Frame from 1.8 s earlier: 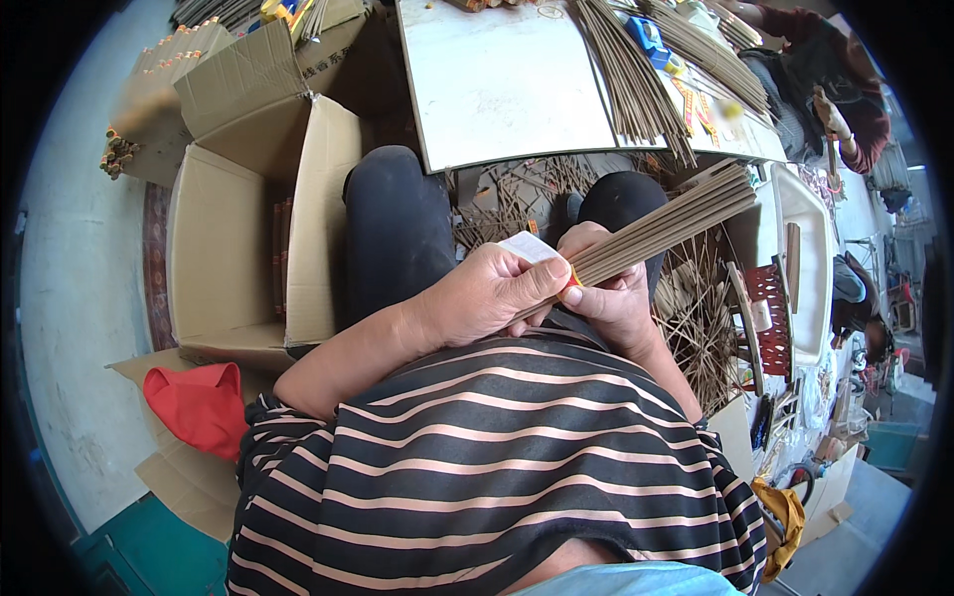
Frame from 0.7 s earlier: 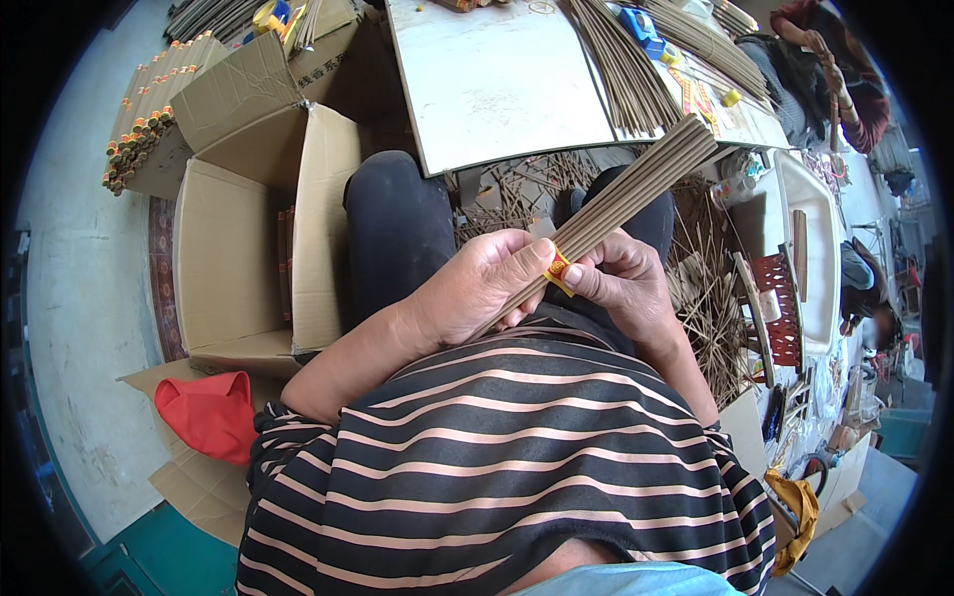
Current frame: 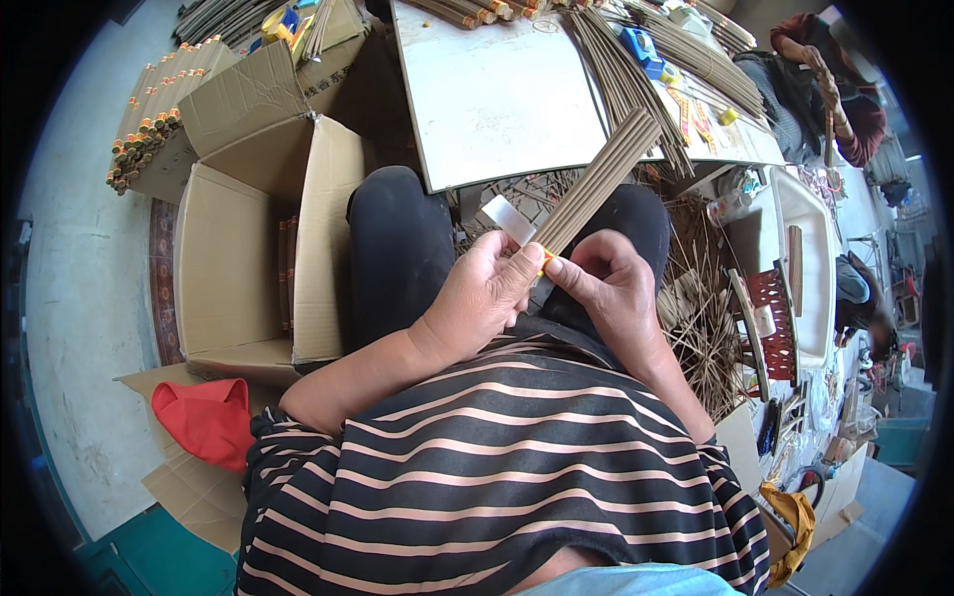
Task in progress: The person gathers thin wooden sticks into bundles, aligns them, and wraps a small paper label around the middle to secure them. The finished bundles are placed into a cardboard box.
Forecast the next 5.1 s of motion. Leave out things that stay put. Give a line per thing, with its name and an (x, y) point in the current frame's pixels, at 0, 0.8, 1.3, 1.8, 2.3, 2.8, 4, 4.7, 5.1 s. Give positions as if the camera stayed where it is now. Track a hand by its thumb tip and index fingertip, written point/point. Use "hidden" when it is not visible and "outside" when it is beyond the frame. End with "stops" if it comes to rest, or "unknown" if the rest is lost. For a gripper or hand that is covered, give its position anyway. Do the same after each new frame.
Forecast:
bundle of thin wooden sticks: (574, 213) (586, 225) (593, 246) (589, 236) (590, 231) (582, 223) (580, 213) (592, 147) (559, 92)
red and yellow paper label: (540, 259) (552, 273) (557, 282) (544, 270) (542, 265) (537, 266) (541, 249) (565, 187) (544, 131)
left hand: (537, 243)/(539, 258) (546, 260)/(549, 282) (543, 250)/(560, 289) (541, 260)/(541, 302) (537, 276)/(542, 234) (533, 289)/(543, 222) (534, 264)/(558, 216) (566, 175)/(584, 196) (541, 119)/(557, 137)
right hand: (553, 261)/(571, 268) (560, 276)/(538, 253) (568, 292)/(536, 241) (557, 256)/(562, 242) (552, 256)/(556, 240) (553, 239)/(552, 240) (553, 262)/(567, 210) (579, 186)/(582, 175) (661, 76)/(662, 69)

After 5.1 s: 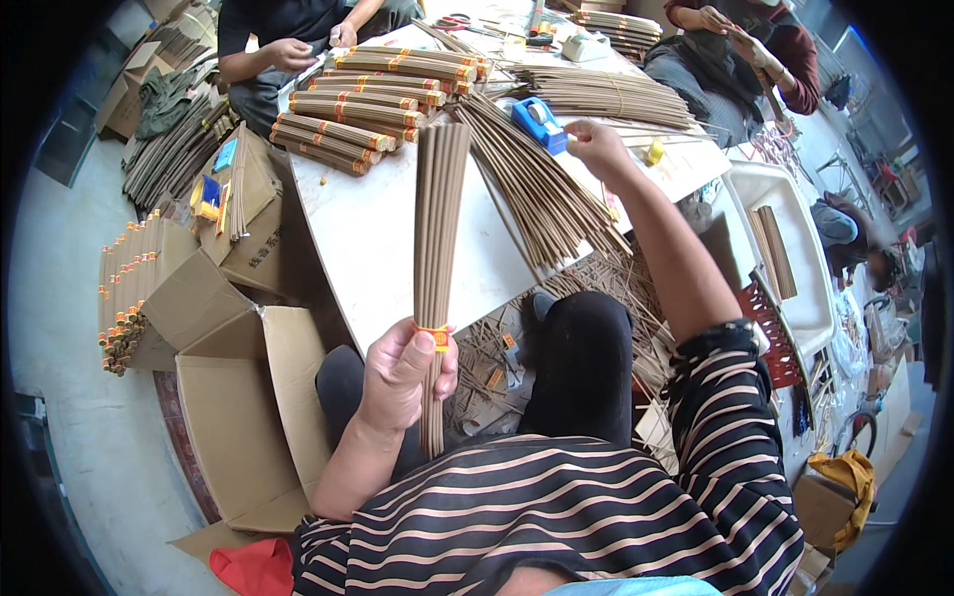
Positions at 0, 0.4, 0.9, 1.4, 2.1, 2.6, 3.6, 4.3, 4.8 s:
bundle of thin wooden sticks: (435, 283) (421, 270) (431, 281) (428, 283) (419, 282) (406, 320) (412, 358) (420, 352) (419, 347)
red and yellow paper label: (432, 338) (420, 324) (430, 328) (426, 327) (421, 325) (411, 352) (416, 385) stops
small piece of clear tape: hidden hidden hidden hidden hidden (446, 339) (432, 381) (436, 372) (438, 366)
left hand: (421, 336)/(451, 329) (406, 320)/(438, 316) (417, 324)/(446, 322) (414, 323)/(444, 321) (407, 320)/(438, 323) (420, 355)/(431, 354) (442, 397)/(443, 382) (447, 397)/(448, 382) (412, 390)/(449, 382)
right hand: (566, 148)/(566, 134) (551, 128)/(559, 131) (567, 130)/(569, 133) (563, 140)/(566, 142) (570, 139)/(571, 143) (468, 352)/(475, 348) (433, 397)/(447, 385) (444, 386)/(455, 368) (445, 379)/(462, 362)

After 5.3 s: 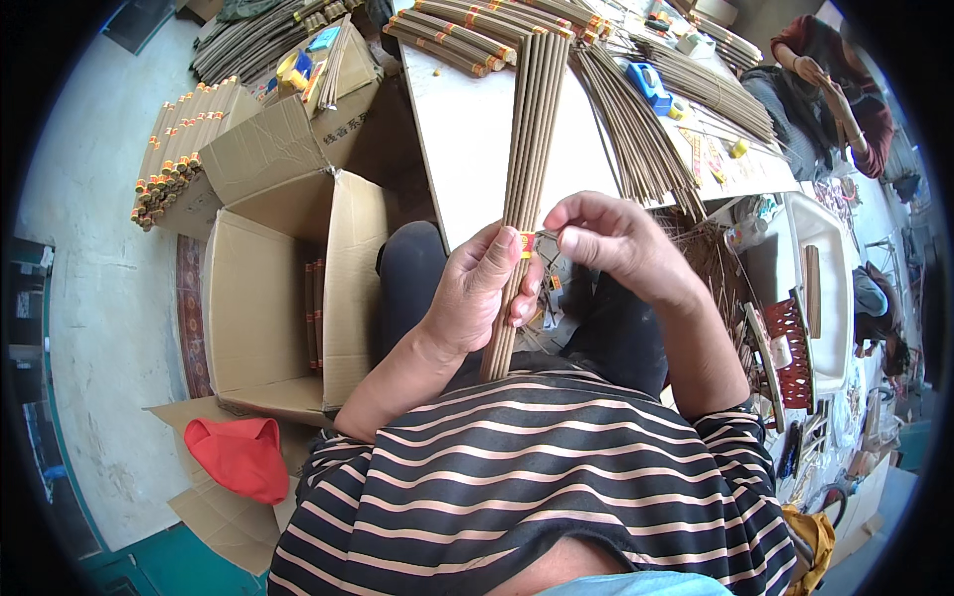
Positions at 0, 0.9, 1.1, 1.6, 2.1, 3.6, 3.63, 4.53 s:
bundle of thin wooden sticks: (523, 201) (532, 209) (532, 208) (535, 206) (541, 207) (466, 167) (453, 152) (536, 183)
red and yellow paper label: (520, 244) (526, 254) (526, 253) (529, 257) (534, 261) (471, 202) (461, 190) hidden
left hand: (505, 230)/(540, 231) (502, 233)/(551, 234) (499, 229)/(551, 235) (503, 234)/(555, 230) (500, 230)/(563, 242) (476, 202)/(524, 168) (491, 192)/(508, 162) (576, 68)/(552, 68)
right hand: (557, 237)/(552, 228) (539, 254)/(544, 252) (536, 253)/(543, 250) (534, 252)/(539, 247) (538, 248)/(529, 244) (560, 211)/(518, 217) (565, 207)/(525, 214) (485, 203)/(509, 182)

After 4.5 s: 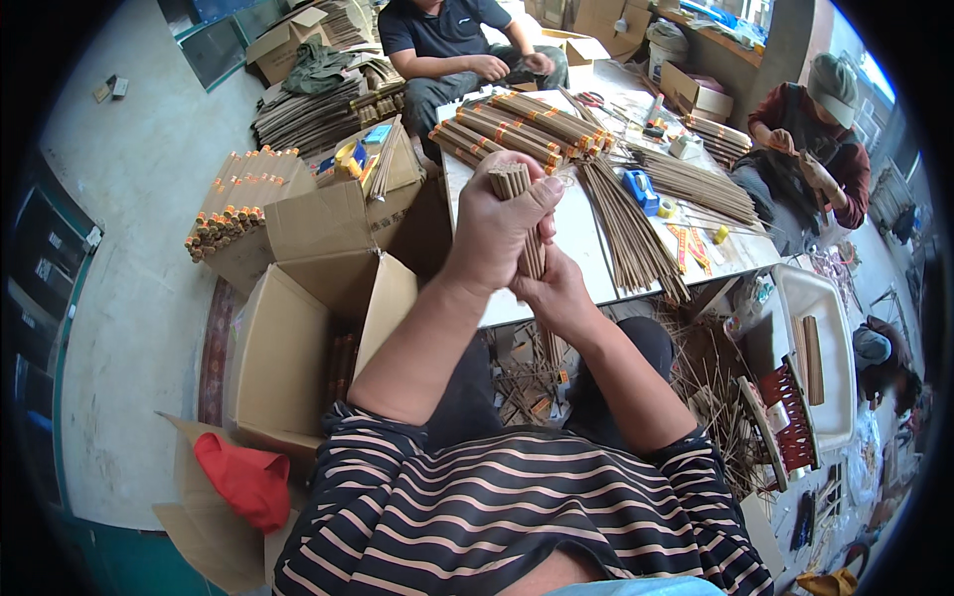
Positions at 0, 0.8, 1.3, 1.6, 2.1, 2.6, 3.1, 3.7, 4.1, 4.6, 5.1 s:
bundle of thin wooden sticks: (532, 261) (527, 298) (514, 227) (512, 235) (527, 294) (468, 341) (474, 435) (499, 422) (513, 400) (516, 375) (522, 371)
red and yellow paper label: hidden (533, 354) (514, 257) (521, 283) (489, 329) (453, 380) (449, 459) (471, 449) (487, 423) (494, 393) (500, 390)
red and yellow paper label: hidden hidden hidden hidden hidden hidden hidden hidden (680, 238) (681, 262) (684, 258)
left hand: (552, 180)/(540, 181) (554, 209)/(543, 175) (550, 164)/(530, 116) (544, 166)/(526, 109) (566, 229)/(557, 195) (543, 295)/(499, 202) (553, 400)/(554, 381) (539, 350)/(550, 377) (552, 337)/(560, 366) (547, 321)/(557, 346) (551, 319)/(559, 344)
right hand: (498, 278)/(516, 265) (483, 313)/(494, 293) (483, 233)/(486, 219) (479, 256)/(487, 255) (484, 302)/(490, 273) (538, 324)/(536, 254) (538, 337)/(539, 342) (555, 355)/(544, 348) (598, 302)/(594, 301) (691, 269)/(675, 258) (686, 266)/(688, 259)

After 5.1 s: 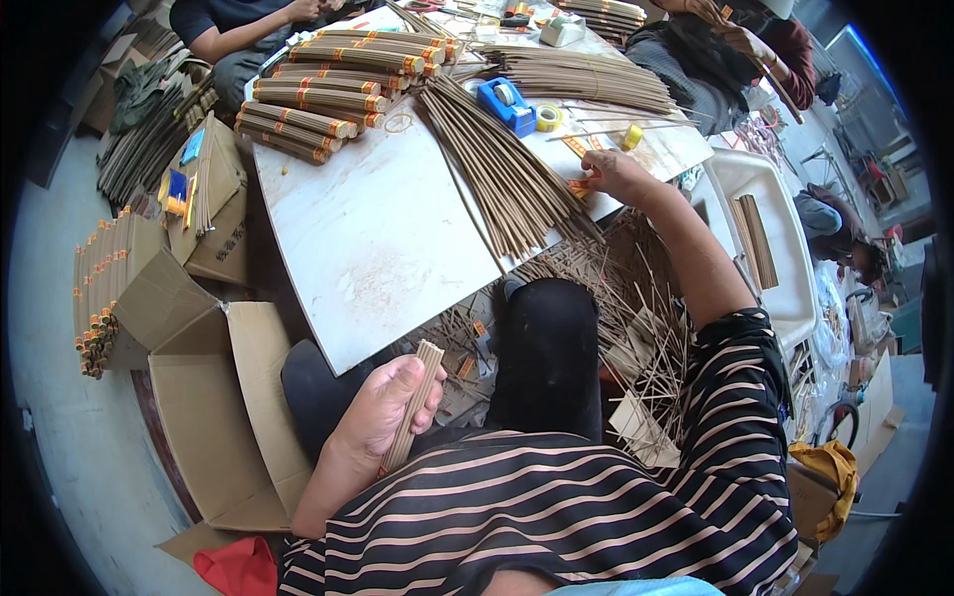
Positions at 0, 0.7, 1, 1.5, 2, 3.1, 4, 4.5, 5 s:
bundle of thin wooden sticks: (402, 437) (400, 439) (397, 440) (393, 464) (384, 504) (390, 512) (398, 491) (425, 480) (425, 484)
red and yellow paper label: (385, 472) (381, 474) (380, 475) (378, 495) (369, 529) hidden hidden hidden hidden
red and yellow paper label: (587, 182) (604, 190) (605, 201) (576, 179) (374, 476) (380, 496) (393, 476) (410, 473) (407, 493)
left hand: (414, 358)/(439, 376) (409, 359)/(436, 375) (408, 358)/(435, 375) (411, 376)/(437, 390) (401, 426)/(433, 427) (398, 441)/(436, 452) (405, 436)/(438, 426) (434, 442)/(439, 398) (427, 458)/(384, 381)
right hand: (592, 185)/(593, 176) (591, 185)/(592, 177) (591, 180)/(595, 165) (572, 167)/(566, 164) (415, 431)/(433, 431) (420, 443)/(443, 446) (428, 426)/(455, 405) (448, 439)/(446, 424) (454, 447)/(435, 427)

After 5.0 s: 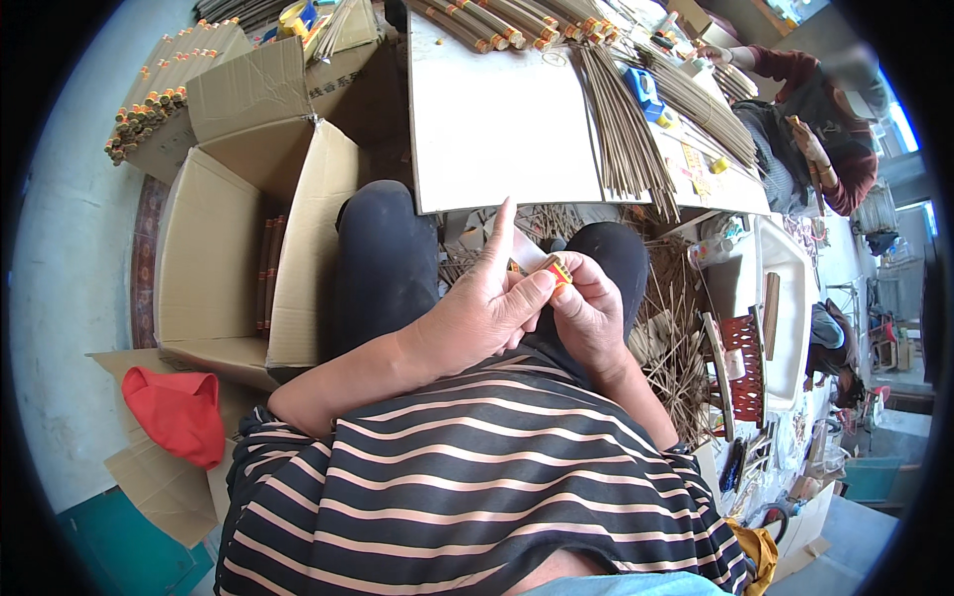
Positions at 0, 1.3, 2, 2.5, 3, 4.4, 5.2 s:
bundle of thin wooden sticks: (504, 325) (509, 359) (502, 360) (493, 352) (484, 345) (468, 337) (479, 299)
red and yellow paper label: hidden hidden hidden hidden hidden (428, 356) (445, 322)
red and yellow paper label: (558, 274) (564, 311) (572, 338) (569, 311) (552, 276) (555, 271) (545, 246)
left hand: (547, 278)/(506, 213) (565, 308)/(549, 265) (559, 294)/(580, 283) (556, 285)/(551, 264) (543, 270)/(547, 274) (544, 274)/(552, 291) (545, 245)/(541, 272)
right hand: (560, 289)/(543, 268) (578, 320)/(564, 307) (585, 322)/(572, 324) (621, 275)/(593, 266) (553, 288)/(551, 305) (539, 295)/(556, 265) (634, 150)/(625, 148)

